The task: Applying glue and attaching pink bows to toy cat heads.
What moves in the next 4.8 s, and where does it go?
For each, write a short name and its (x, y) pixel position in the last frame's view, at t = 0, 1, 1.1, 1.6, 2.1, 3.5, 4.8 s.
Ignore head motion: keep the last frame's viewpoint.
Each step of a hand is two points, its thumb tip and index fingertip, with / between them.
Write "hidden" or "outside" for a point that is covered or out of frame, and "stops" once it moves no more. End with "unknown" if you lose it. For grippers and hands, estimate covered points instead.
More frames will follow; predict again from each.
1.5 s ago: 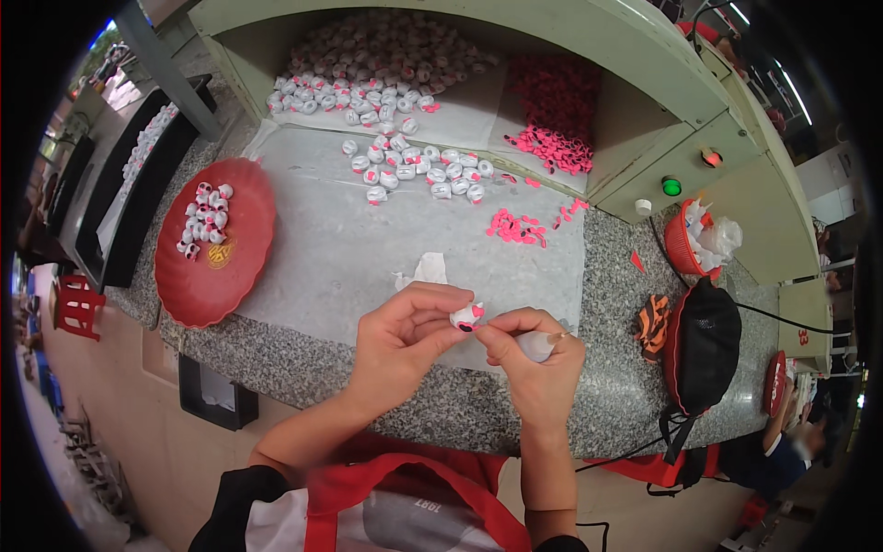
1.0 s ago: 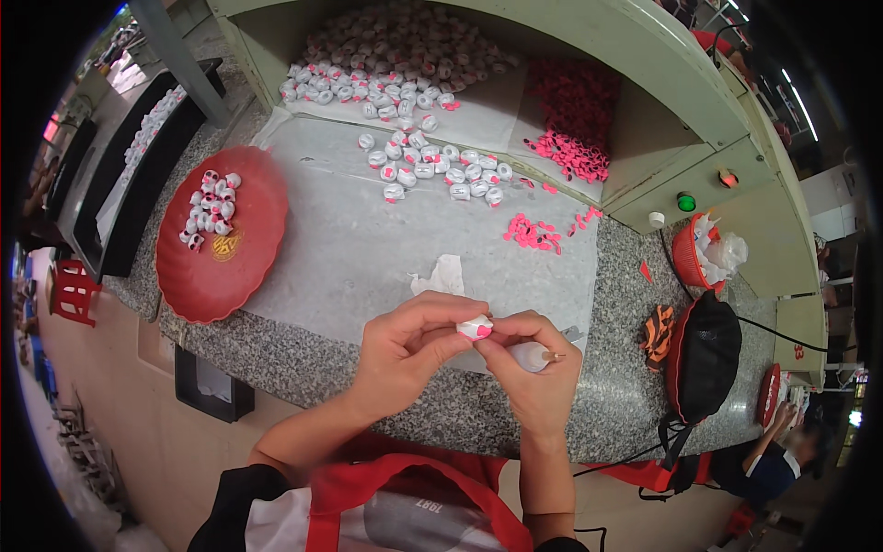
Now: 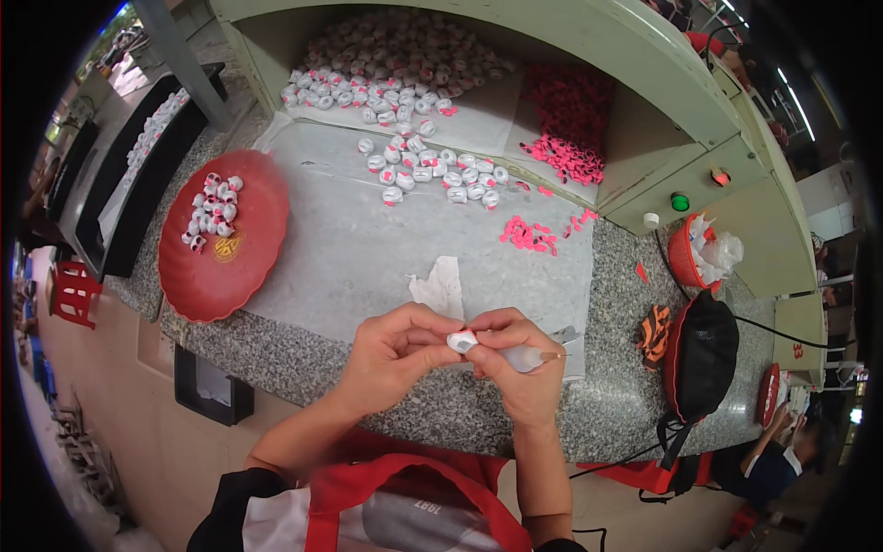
translucent glue bottle: (524, 359) (515, 348) (515, 347) (531, 396) (535, 397) (542, 405) (549, 306)
white toy cat head: (392, 196) (398, 194) (401, 229) (453, 313) (463, 315) (465, 316) (445, 305)
left hand: (452, 352)/(455, 327) (394, 212)/(402, 186) (402, 235)/(410, 208) (452, 331)/(451, 288) (459, 336)/(459, 297) (453, 337)/(455, 299) (440, 323)/(443, 284)
right hand: (472, 350)/(479, 332) (484, 350)/(506, 320) (490, 349)/(512, 318) (512, 396)/(539, 369) (514, 385)/(536, 362) (520, 394)/(542, 374) (511, 299)/(512, 292)

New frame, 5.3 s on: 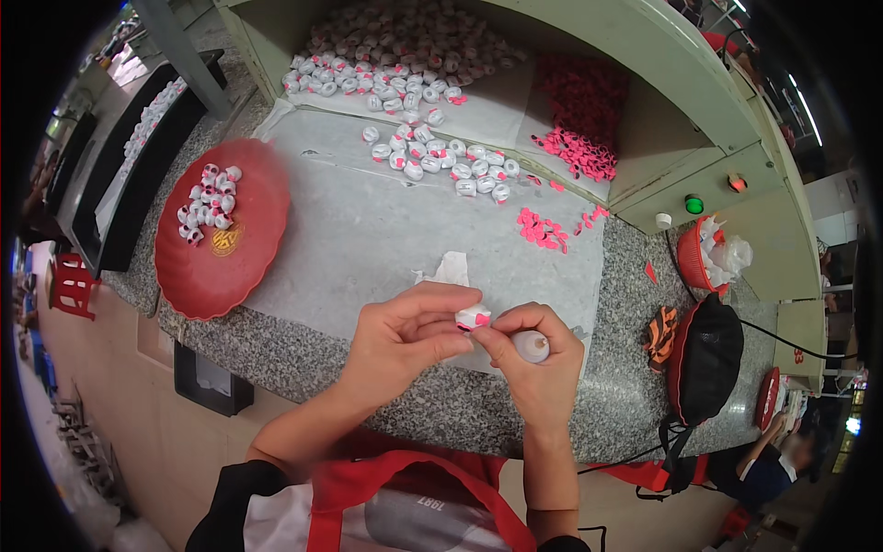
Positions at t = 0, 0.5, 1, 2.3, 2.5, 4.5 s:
translucent glue bottle: (531, 346) (541, 347) (524, 344) (478, 318) (484, 318) (573, 363)
white toy cat head: (472, 317) (485, 319) (466, 338) (437, 318) (446, 325) hidden
left hand: (457, 333)/(468, 298) (474, 330)/(484, 302) (450, 355)/(457, 322) (426, 330)/(426, 304) (439, 336)/(433, 311) unknown
right hand: (482, 332)/(495, 322) (494, 340)/(503, 321) (468, 352)/(481, 328) (447, 323)/(445, 308) (463, 327)/(459, 312) (533, 372)/(531, 365)

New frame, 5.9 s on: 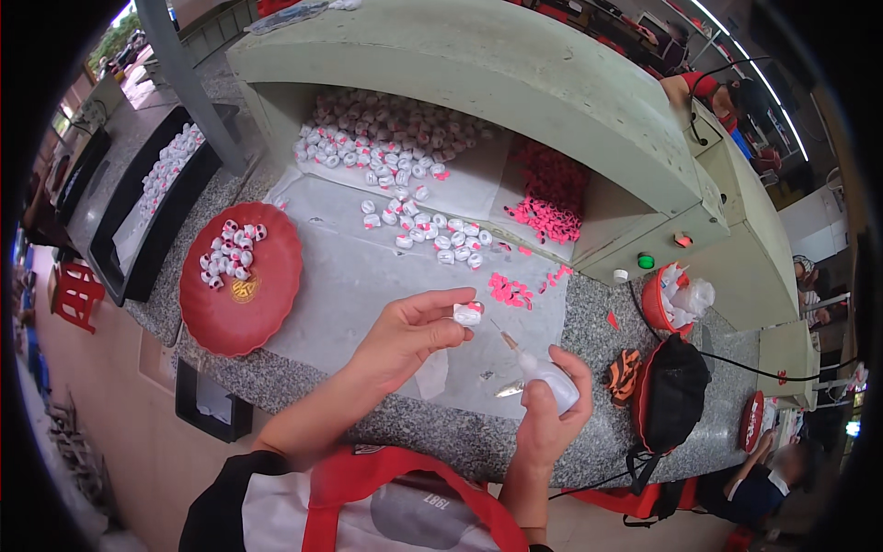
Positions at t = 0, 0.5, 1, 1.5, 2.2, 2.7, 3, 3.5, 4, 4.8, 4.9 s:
translucent glue bottle: (550, 384) (524, 415) (525, 416) (526, 418) (530, 422) (539, 368) (523, 305) (514, 311) (498, 366) (505, 371) (502, 372)
white toy cat head: (468, 313) (462, 337) (464, 338) (461, 338) (458, 338) (436, 326) (429, 336) (445, 340) (438, 340) (460, 348) (456, 351)
small pink bow: hidden hidden hidden hidden hidden hidden hidden hidden (440, 349) (467, 351) (462, 354)
left hand: (455, 325)/(466, 299) (456, 353)/(465, 314) (458, 352)/(467, 318) (454, 352)/(465, 318) (451, 359)/(460, 315) (433, 347)/(439, 309) (424, 355)/(431, 320) (441, 355)/(447, 322) (433, 355)/(440, 323) (449, 360)/(460, 335) (446, 363)/(456, 338)
right hand: (536, 380)/(553, 353) (502, 404)/(528, 389) (502, 402)/(529, 389) (505, 403)/(528, 391) (508, 407)/(533, 395) (530, 367)/(538, 359) (520, 304)/(532, 297) (505, 312)/(519, 305) (453, 352)/(462, 346) (461, 361)/(471, 351) (459, 362)/(469, 352)

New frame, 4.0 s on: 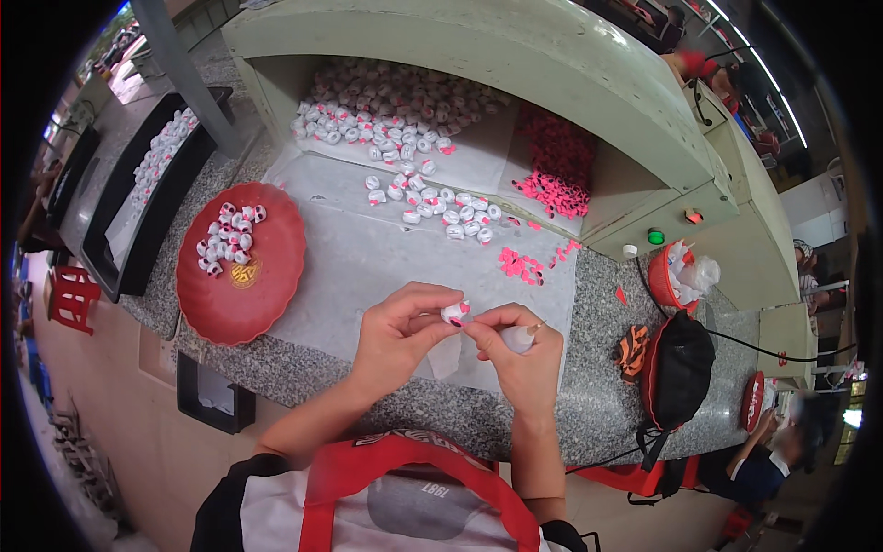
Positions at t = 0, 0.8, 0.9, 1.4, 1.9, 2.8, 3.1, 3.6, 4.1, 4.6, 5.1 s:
translucent glue bottle: (517, 338) (523, 344) (519, 345) (504, 334) (519, 346) (514, 361) (511, 360) (490, 335) (488, 344) (551, 403) (541, 407)
white toy cat head: (454, 313) (476, 322) (472, 325) (457, 298) (466, 337) (464, 333) (463, 335) hidden hidden hidden hidden
white toy cat head: (377, 197) (377, 197) (377, 197) (377, 197) (377, 197) (377, 197) (377, 197) (377, 197) (379, 210) (474, 315) (474, 325)
small pink bow: (457, 323) (483, 324) (479, 327) (462, 304) (464, 314) (468, 334) (467, 338) hidden hidden hidden hidden
left hand: (450, 330)/(456, 295) (466, 334)/(476, 308) (463, 337)/(473, 311) (447, 298)/(446, 271) (453, 350)/(460, 325) (451, 348)/(461, 319) (450, 346)/(460, 321) (282, 237)/(273, 219) (381, 220)/(381, 202) (470, 333)/(471, 291) (468, 343)/(469, 306)
right hand: (470, 326)/(480, 318) (477, 335)/(487, 324) (476, 336)/(486, 325) (471, 320)/(484, 293) (471, 344)/(478, 325) (470, 347)/(478, 316) (468, 348)/(475, 324) (456, 325)/(457, 309) (469, 342)/(484, 316) (536, 397)/(551, 376) (521, 398)/(537, 379)

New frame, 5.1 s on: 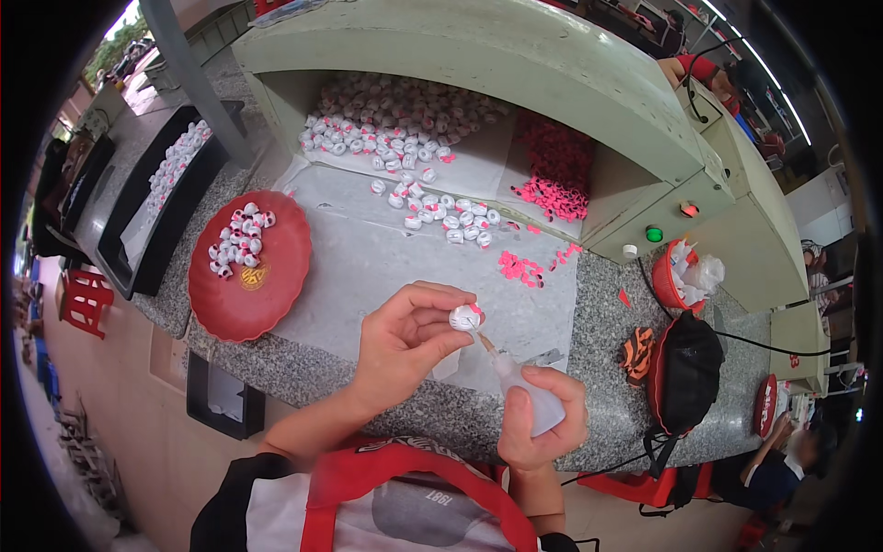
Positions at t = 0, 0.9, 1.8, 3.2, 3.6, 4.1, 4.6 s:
translucent glue bottle: (533, 400) (535, 404) (548, 341) (518, 341) (520, 343) (507, 346) (433, 321)
white toy cat head: (465, 317) (470, 314) (445, 299) (471, 317) (476, 316) (457, 336) (357, 289)
left hand: (461, 337)/(461, 300) (457, 334)/(453, 299) (440, 321)/(437, 290) (456, 337)/(468, 305) (465, 327)/(474, 303) (445, 348)/(451, 327) (358, 302)/(356, 280)
right hand: (512, 390)/(529, 372) (514, 395)/(527, 377) (544, 340)/(551, 325) (472, 337)/(489, 323) (477, 334)/(485, 316) (460, 349)/(469, 326) (399, 321)/(407, 312)

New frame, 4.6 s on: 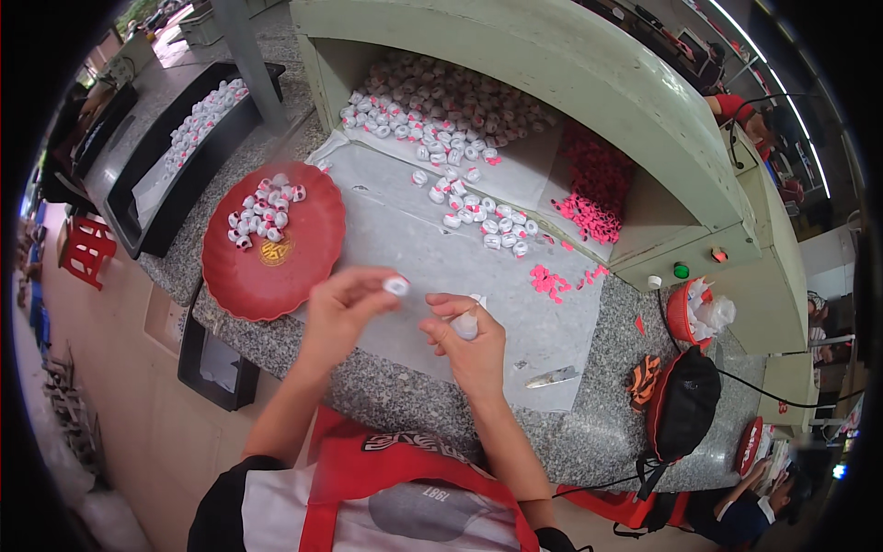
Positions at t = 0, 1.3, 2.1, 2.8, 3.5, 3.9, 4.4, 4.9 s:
translucent glue bottle: (465, 326) (558, 407) (555, 406) (562, 412) (566, 308) (552, 361) (550, 375) (538, 363)
white toy cat head: (396, 286) (318, 206) stops
small pink bow: hidden hidden hidden hidden hidden (499, 332) (515, 341) (508, 337)
left hand: (389, 296)/(390, 273) (490, 338)/(499, 305) (484, 337)/(490, 300) (485, 341)/(492, 303) (486, 337)/(492, 307) (492, 336)/(500, 306) (496, 348)/(510, 323) (489, 328)/(493, 305)
right hand: (430, 322)/(439, 313) (542, 397)/(560, 381) (537, 391)/(557, 378) (543, 397)/(561, 386) (561, 305)/(570, 302) (514, 342)/(518, 336) (512, 352)/(524, 337) (502, 344)/(516, 329)

